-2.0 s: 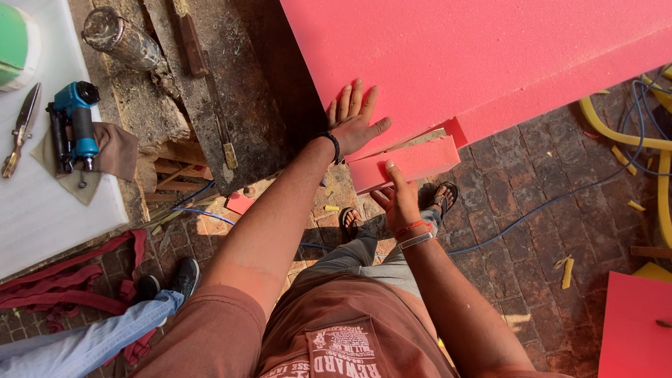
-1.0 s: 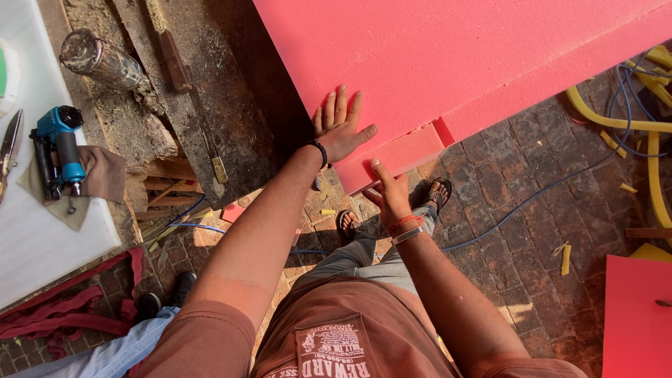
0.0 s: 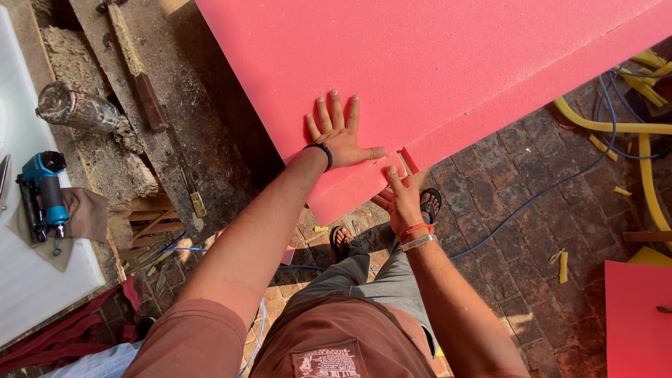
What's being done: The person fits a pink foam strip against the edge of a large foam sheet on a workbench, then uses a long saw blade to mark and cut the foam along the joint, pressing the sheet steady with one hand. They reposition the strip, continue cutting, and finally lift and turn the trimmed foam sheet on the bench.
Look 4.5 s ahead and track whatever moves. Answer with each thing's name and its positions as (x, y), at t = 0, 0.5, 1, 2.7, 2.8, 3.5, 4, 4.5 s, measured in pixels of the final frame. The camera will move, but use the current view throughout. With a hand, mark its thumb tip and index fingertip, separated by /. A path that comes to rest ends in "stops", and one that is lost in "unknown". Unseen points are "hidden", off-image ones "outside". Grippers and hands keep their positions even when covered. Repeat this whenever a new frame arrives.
short pink foam strip: (357, 189) (356, 192) (371, 182) stops
right hand: (393, 166)/(386, 166) (357, 206)/(364, 214) (354, 241)/(357, 233) unknown

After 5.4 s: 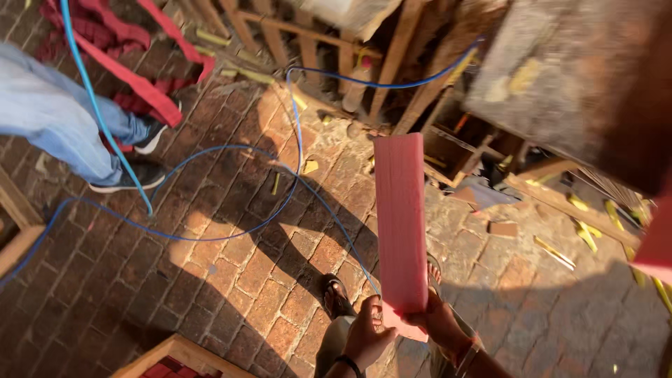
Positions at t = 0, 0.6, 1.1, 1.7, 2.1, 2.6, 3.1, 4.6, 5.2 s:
long tapered pink foam strip: (402, 231) outside outside outside outside outside outside outside outside
left hand: (393, 331)/(382, 300) (607, 319)/(633, 283) (606, 262)/outside (604, 279)/outside (601, 278)/outside (611, 268)/outside (642, 268)/outside (581, 258)/(670, 232) (655, 267)/outside
right hand: (399, 318)/(397, 295) outside/(631, 371) (646, 332)/(647, 333) (629, 337)/(636, 341) (644, 325)/(641, 329) (662, 317)/(670, 317) outside (626, 279)/(631, 280) (603, 284)/(595, 284)

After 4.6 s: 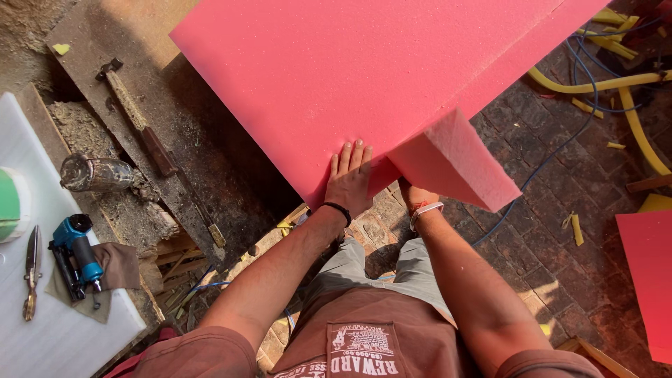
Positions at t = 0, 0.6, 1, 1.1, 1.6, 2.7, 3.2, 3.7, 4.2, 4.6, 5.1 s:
long tapered pink foam strip: (454, 165) (412, 220) (392, 211) (469, 166) (443, 181) (424, 196) (423, 166) stops
left hand: (366, 198)/(366, 145) (383, 165)/(365, 137) (372, 174)/(363, 145) (372, 180)/(363, 147) (388, 184)/(374, 148) (391, 177)/(380, 145) (374, 214)/(356, 185) (302, 216)/(281, 214) (253, 202)/(236, 195) (328, 112)/(319, 89) outside
right hand: (398, 165)/(401, 160) (392, 186)/(396, 183) (377, 177)/(382, 180) (376, 171)/(381, 174) (403, 184)/(407, 176) (388, 186)/(396, 177) (391, 198)/(398, 193) (380, 242)/(363, 238) (335, 212)/(331, 210) (443, 224)/(441, 222) (539, 137)/(532, 138)

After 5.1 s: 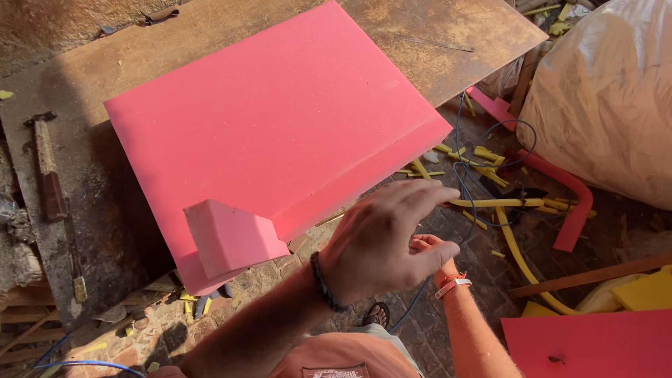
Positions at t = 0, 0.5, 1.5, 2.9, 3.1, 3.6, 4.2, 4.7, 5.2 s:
long tapered pink foam strip: (233, 237) (233, 237) (233, 237) (212, 267) (168, 261) (199, 263) (200, 258) (197, 263) (177, 284)
long metal saw blade: (433, 42) (433, 42) (407, 63) (297, 206) (297, 206) (285, 208) (263, 236) (300, 244) (314, 254)
left hand: (442, 243)/(438, 187) (383, 152)/(367, 136) (380, 165)/(363, 163) (267, 247)/(241, 273) (262, 247)/(235, 270) (270, 254)/(257, 260) (264, 255)/(257, 263) (264, 256)/(256, 265) (261, 255)/(251, 265)
right hand: (414, 235)/(411, 236) (428, 145)/(428, 144) (424, 93)/(423, 93) (293, 248)/(281, 243) (293, 247)/(283, 245) (341, 220)/(339, 206) (327, 240)/(311, 231) (343, 243)/(326, 236) (354, 248)/(336, 242)

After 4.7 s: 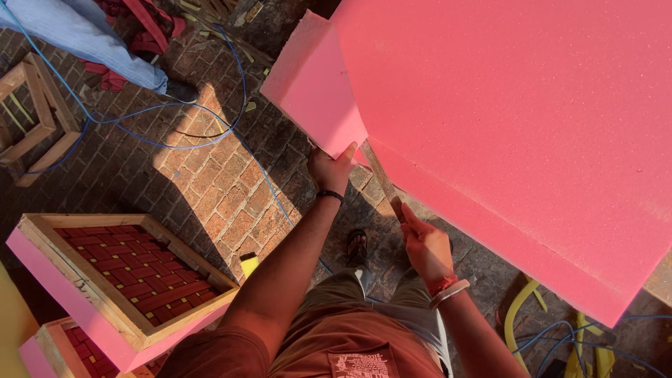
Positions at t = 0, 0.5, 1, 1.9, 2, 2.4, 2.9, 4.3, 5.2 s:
large pink foam sheet: (514, 121) (514, 121) (514, 121) (514, 121) (514, 121) (514, 121) (514, 121) (514, 121) outside
short pink foam strip: (314, 112) (314, 112) (314, 112) (314, 112) (314, 112) (314, 112) (314, 112) (314, 112) outside
long tapered pink foam strip: (315, 87) (291, 82) (192, 136) (286, 163) (286, 163) (286, 163) (286, 163) (286, 163) hidden
long metal saw blade: (380, 173) (377, 191) (377, 213) (377, 152) (397, 170) (397, 171) (403, 174) (439, 146) outside
small pink foam offcut: hidden hidden (350, 157) (363, 154) (363, 154) (360, 156) (354, 159) (379, 261) hidden
left hand: (354, 144)/(344, 141) (353, 140)/(341, 136) (285, 141)/(277, 142) (372, 158)/(359, 149) (372, 157)/(360, 151) (368, 158)/(360, 153) (363, 161)/(355, 156) (356, 156)/(362, 114) outside
right hand: (399, 216)/(400, 195) (399, 230)/(398, 208) (432, 255)/(427, 233) (430, 193)/(433, 186) (438, 203)/(441, 197) (437, 202)/(441, 195) (446, 211)/(453, 213) (424, 198)/(423, 197) outside

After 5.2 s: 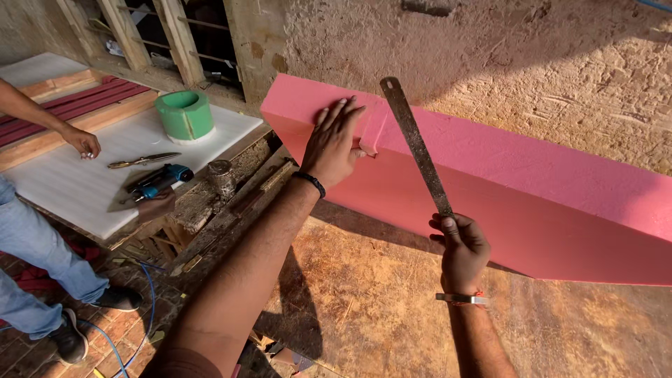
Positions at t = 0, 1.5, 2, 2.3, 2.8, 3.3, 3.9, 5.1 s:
large pink foam sheet: (483, 200) (470, 152) (469, 148) (468, 144) (461, 146) (464, 138) (460, 133) (460, 133)
short pink foam strip: (310, 128) (351, 68) stops
long metal saw blade: (416, 147) (413, 36) (434, 34) (464, 87) (472, 54) (437, 91) (432, 109) (426, 208)
small pink foam offcut: (368, 148) (414, 96) (415, 88) (412, 90) (410, 94) (412, 90) (414, 92) (385, 165)
left hand: (356, 152)/(361, 109) (406, 100)/(414, 86) (413, 102)/(416, 76) (418, 80)/(412, 76) (406, 104)/(413, 78) (393, 87)/(408, 64) (410, 94)/(405, 78) (405, 106)/(396, 86)
right hand: (448, 220)/(446, 216) (446, 96)/(442, 91) (446, 97)/(444, 83) (422, 155)/(418, 152) (436, 122)/(436, 120) (414, 150)/(412, 148) (404, 165)/(402, 165) (415, 242)/(414, 237)

